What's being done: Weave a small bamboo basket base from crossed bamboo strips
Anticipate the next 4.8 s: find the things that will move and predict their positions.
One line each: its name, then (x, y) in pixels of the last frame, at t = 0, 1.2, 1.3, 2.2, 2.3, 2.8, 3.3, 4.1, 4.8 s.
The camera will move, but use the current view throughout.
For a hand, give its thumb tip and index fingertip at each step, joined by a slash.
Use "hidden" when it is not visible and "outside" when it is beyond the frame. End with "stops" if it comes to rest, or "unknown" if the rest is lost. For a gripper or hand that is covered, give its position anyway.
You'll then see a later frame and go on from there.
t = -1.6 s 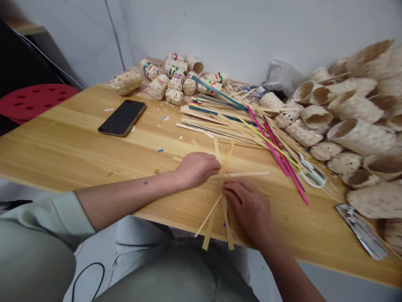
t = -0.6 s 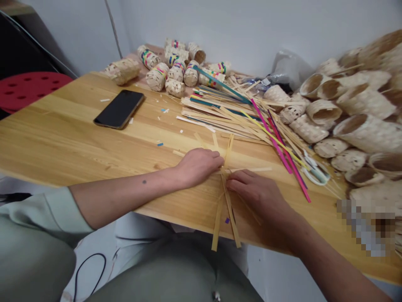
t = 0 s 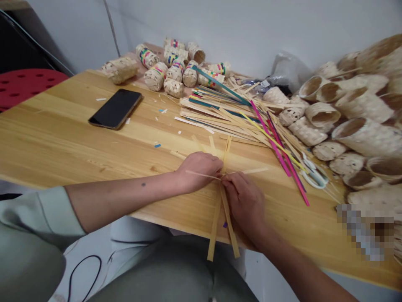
thin bamboo weaving strip: (205, 175) (192, 199) (191, 198) (190, 197) (191, 197) (191, 198) (190, 197) (201, 212) (218, 229)
left hand: (219, 173)/(215, 172) (219, 189)/(211, 178) (219, 189)/(212, 177) (218, 190)/(213, 177) (218, 191)/(213, 177) (218, 191)/(212, 177) (219, 189)/(212, 177) (215, 186)/(207, 182) (215, 211)/(215, 182)
right hand: (228, 179)/(223, 184) (231, 194)/(225, 187) (233, 197)/(227, 188) (242, 204)/(235, 203) (239, 204)/(234, 206) (233, 209)/(229, 205) (230, 195)/(220, 189) (227, 192)/(226, 203) (228, 199)/(225, 207)

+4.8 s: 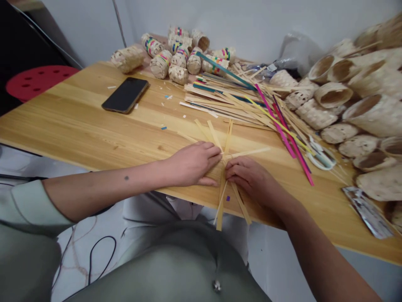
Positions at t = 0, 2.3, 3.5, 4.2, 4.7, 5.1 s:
thin bamboo weaving strip: (220, 201) (224, 192) (228, 176) (219, 194) (223, 186) (227, 181)
left hand: (218, 186)/(219, 161) (218, 219)/(227, 176) unknown
right hand: (230, 175)/(228, 182) (236, 176)/(234, 183) (236, 181)/(233, 190) (233, 178)/(233, 187) (226, 173)/(220, 168) (227, 173)/(225, 180)

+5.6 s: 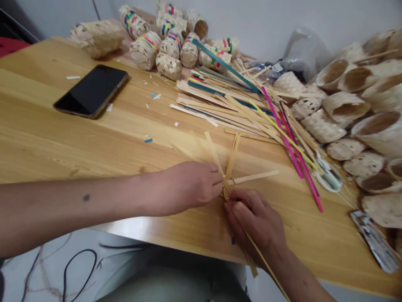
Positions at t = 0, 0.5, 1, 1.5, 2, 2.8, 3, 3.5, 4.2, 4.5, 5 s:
thin bamboo weaving strip: (231, 198) (240, 215) (240, 215) (240, 215) (240, 215) (245, 219) (243, 216) (242, 210) (243, 212) (232, 224) (214, 244)
right hand: (231, 211)/(228, 215) (248, 206)/(233, 199) (225, 201)/(228, 172) (222, 204)/(228, 172) (262, 211)/(257, 194) (265, 244)/(257, 236) (256, 225)/(252, 216) (258, 220)/(250, 214) (252, 230)/(247, 213) (236, 202)/(230, 201) (234, 217)/(238, 225)

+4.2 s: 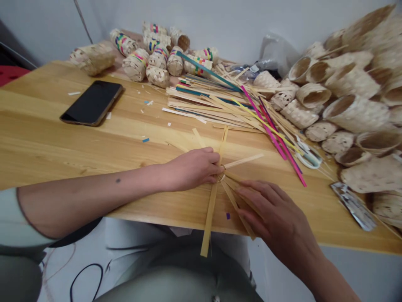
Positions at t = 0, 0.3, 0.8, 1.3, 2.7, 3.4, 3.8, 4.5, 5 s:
thin bamboo weaving strip: (233, 190) (225, 201) (212, 220) (235, 193) (243, 204) (244, 205) (230, 212) (217, 217) (219, 220)
left hand: (218, 182)/(217, 176) (218, 176)/(216, 177) (218, 175)/(215, 176) (220, 174)/(217, 175) (219, 189)/(217, 173) (215, 179)/(211, 179) (216, 178)/(213, 178) (214, 179)/(214, 180) (215, 187)/(212, 184)
right hand: (242, 203)/(237, 190) (228, 183)/(223, 184) (227, 196)/(231, 203) (240, 207)/(239, 207) (266, 244)/(257, 232) (267, 248)/(256, 235) (243, 256)/(230, 246) (253, 171)/(245, 164) (231, 181)/(225, 168)

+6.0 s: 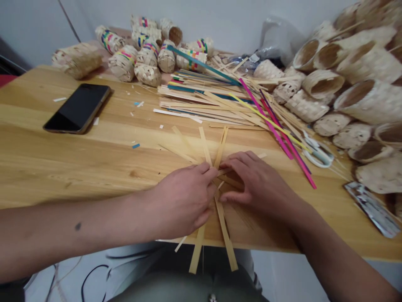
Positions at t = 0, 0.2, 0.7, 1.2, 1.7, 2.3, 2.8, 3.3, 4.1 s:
thin bamboo weaving strip: (187, 235) (219, 188) (221, 185) (220, 186) (220, 187) (217, 184) (196, 198) (170, 216) (162, 223)
left hand: (216, 211)/(204, 199) (212, 209)/(202, 199) (208, 203)/(204, 197) (205, 202)/(201, 199) (205, 200)/(203, 196) (198, 189)/(198, 192) (201, 198)/(196, 196) (212, 193)/(210, 187) (212, 190)/(212, 189)
right hand: (219, 196)/(222, 170) (220, 207)/(221, 170) (235, 205)/(226, 184) (256, 235)/(243, 213) (211, 210)/(218, 157) (211, 206)/(215, 160) (243, 186)/(236, 163) (238, 183)/(231, 180) (234, 162)/(233, 166)

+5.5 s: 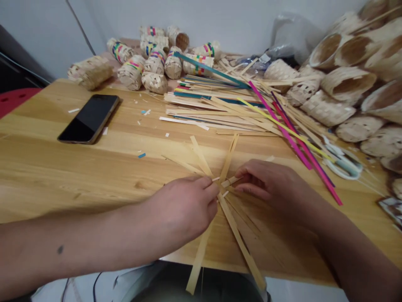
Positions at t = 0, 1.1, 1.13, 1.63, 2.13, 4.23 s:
star-shaped base of crossed bamboo strips: (220, 188) (227, 197) (226, 197) (227, 196) (229, 193) (230, 195)
thin bamboo weaving strip: (224, 195) (213, 253) stops
left hand: (209, 206)/(208, 208) (223, 198)/(224, 193) (223, 198)/(224, 193) (224, 199)/(215, 195) (228, 196)/(221, 195) unknown
right hand: (238, 185)/(240, 181) (240, 203)/(245, 193) (239, 207)/(244, 193) (234, 214)/(243, 198) (235, 210)/(241, 198) (261, 208)/(250, 203)

